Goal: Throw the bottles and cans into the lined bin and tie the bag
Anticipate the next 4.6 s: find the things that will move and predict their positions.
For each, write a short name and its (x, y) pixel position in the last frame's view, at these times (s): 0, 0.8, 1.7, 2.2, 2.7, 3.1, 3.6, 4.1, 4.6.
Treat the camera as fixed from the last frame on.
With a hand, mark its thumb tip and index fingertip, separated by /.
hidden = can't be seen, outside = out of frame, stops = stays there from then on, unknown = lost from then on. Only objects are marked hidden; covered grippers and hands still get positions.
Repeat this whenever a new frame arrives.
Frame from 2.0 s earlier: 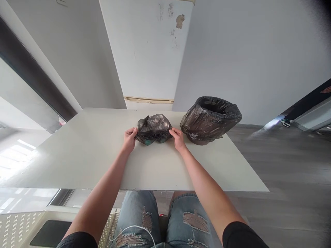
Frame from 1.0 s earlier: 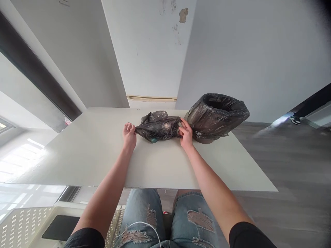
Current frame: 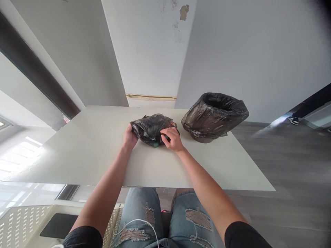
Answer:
loose black plastic bag: (154, 130) (155, 128) (154, 128) (157, 132) (158, 134) stops
clear plastic bottle with teal cap: hidden (148, 138) (164, 132) (153, 134) (151, 141) (99, 125) stops
clear plastic bottle with teal cap: hidden hidden hidden (149, 146) (149, 146) (149, 147) (151, 146) (166, 133) (163, 135)
right hand: (162, 136)/(160, 134) (165, 138)/(159, 136) (187, 125)/(181, 123) (175, 124)/(172, 125) (169, 132)/(161, 133) (154, 147)/(149, 144) (151, 150)/(146, 146) (173, 130)/(170, 127) (177, 125)/(174, 127)

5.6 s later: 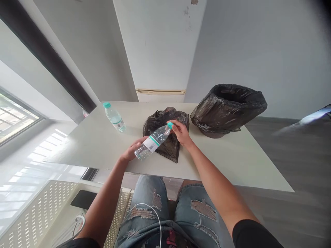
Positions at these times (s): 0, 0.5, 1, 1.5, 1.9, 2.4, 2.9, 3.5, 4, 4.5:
loose black plastic bag: (167, 130) (167, 130) (164, 131) (166, 127) (166, 124) (167, 127) (168, 127) (168, 127) (170, 130) (172, 136)
clear plastic bottle with teal cap: (154, 141) (126, 130) (108, 130) (103, 134) stops
orange soda can: hidden hidden hidden hidden (179, 122) (177, 123) (172, 131) (171, 130) (144, 127) (137, 125)
left hand: (140, 143)/(152, 141) (133, 141)/(127, 127) (117, 142)/(104, 132) (108, 141)/(93, 135) (173, 144)/(179, 138) (165, 137)/(168, 130) (165, 138)/(158, 123) (167, 141)/(161, 128) (146, 132)/(139, 122) (143, 127)/(133, 124)
right hand: (172, 126)/(167, 124) (164, 139)/(164, 145) (165, 134)/(165, 137) (176, 128)/(168, 121) (177, 125)/(179, 119) (179, 123)/(181, 117) (178, 121)/(176, 123) (180, 120)/(169, 126) (170, 131)/(166, 126) (179, 127)/(178, 125)

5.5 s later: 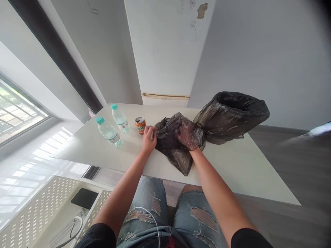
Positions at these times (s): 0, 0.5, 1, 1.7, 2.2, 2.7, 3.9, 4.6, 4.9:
loose black plastic bag: (178, 139) (178, 140) (175, 139) (177, 140) (177, 140) (177, 140) (179, 161) (165, 186) (167, 180)
orange soda can: hidden hidden (184, 150) (177, 135) (165, 136) (136, 138) stops
left hand: (155, 131)/(156, 130) (160, 140)/(165, 134) (160, 135)/(161, 131) (159, 134)/(166, 138) (161, 138)/(164, 134) (141, 141)/(132, 133) (162, 161)/(162, 153) (149, 156)/(159, 157) (147, 153)/(156, 149)
right hand: (175, 130)/(176, 122) (178, 132)/(177, 127) (187, 131)/(174, 136) (187, 140)/(176, 123) (181, 148)/(168, 124) (173, 138)/(168, 132) (184, 185)/(186, 186) (185, 153)/(182, 147) (182, 139)/(181, 141)

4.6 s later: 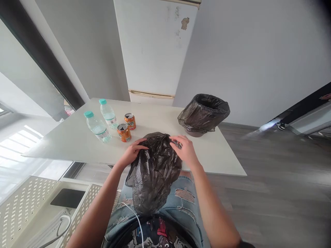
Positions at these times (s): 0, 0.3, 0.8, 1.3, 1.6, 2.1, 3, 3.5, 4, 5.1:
loose black plastic bag: (155, 171) (155, 167) (160, 159) (172, 153) (169, 149) (167, 147) (165, 147) (166, 147) (164, 147) (160, 146)
left hand: (139, 149)/(148, 149) (137, 146)/(146, 142) (138, 144)/(139, 137) (152, 148)/(155, 141) (152, 132)/(155, 125) (167, 134)/(166, 126) (167, 137)/(165, 130) (151, 133)/(149, 127) (145, 138)/(148, 133) (144, 139)/(148, 131)
right hand: (171, 143)/(169, 138) (168, 133)/(167, 134) (181, 134)/(180, 135) (197, 140)/(197, 141) (200, 143)/(201, 147) (199, 145)/(201, 151) (195, 146)/(194, 150) (200, 142)/(199, 142) (197, 148)/(199, 153) (148, 152)/(148, 139)

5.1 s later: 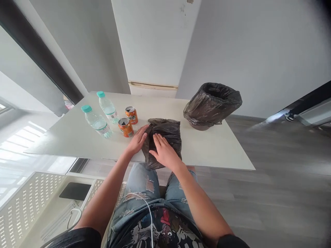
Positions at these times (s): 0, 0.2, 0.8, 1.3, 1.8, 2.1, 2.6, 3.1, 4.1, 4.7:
loose black plastic bag: (163, 141) (160, 144) (159, 142) (158, 142) (159, 142) (158, 143) (163, 153) (168, 145) (163, 144) (163, 144)
left hand: (147, 134)/(150, 126) (151, 139)/(156, 131) (152, 142)/(156, 132) (167, 141)/(166, 131) (155, 140)/(161, 132) (133, 160)/(148, 150) (144, 167)/(153, 158) (148, 144)/(149, 141) (164, 150)/(165, 138) (164, 151)/(165, 138)
right hand: (151, 148)/(151, 134) (164, 136)/(159, 128) (162, 140)/(161, 129) (167, 135)/(164, 128) (174, 133)/(169, 126) (185, 156)/(171, 145) (187, 165)/(177, 165) (183, 140)/(182, 141) (167, 150)/(166, 140) (168, 151)/(166, 140)

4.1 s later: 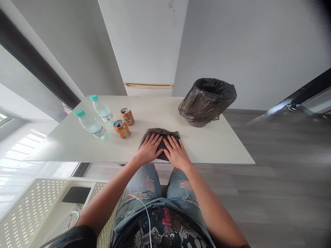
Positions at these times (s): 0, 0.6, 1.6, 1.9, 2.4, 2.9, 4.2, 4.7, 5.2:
loose black plastic bag: (160, 143) (160, 143) (161, 144) (158, 143) (163, 152) (163, 145) (162, 139) (163, 140) (166, 140)
left hand: (162, 149)/(163, 137) (162, 150)/(163, 137) (159, 146)/(159, 137) (157, 159)/(156, 160) (155, 157)/(153, 152) (151, 149)/(150, 142) (157, 141)/(161, 132) (160, 142)/(161, 132) unknown
right hand: (165, 149)/(164, 139) (165, 150)/(163, 139) (167, 134)/(164, 129) (170, 153)/(168, 153) (173, 145)/(177, 143) (174, 141)/(179, 130) (159, 142)/(156, 132) (169, 138)/(169, 129) (145, 138)/(148, 131)

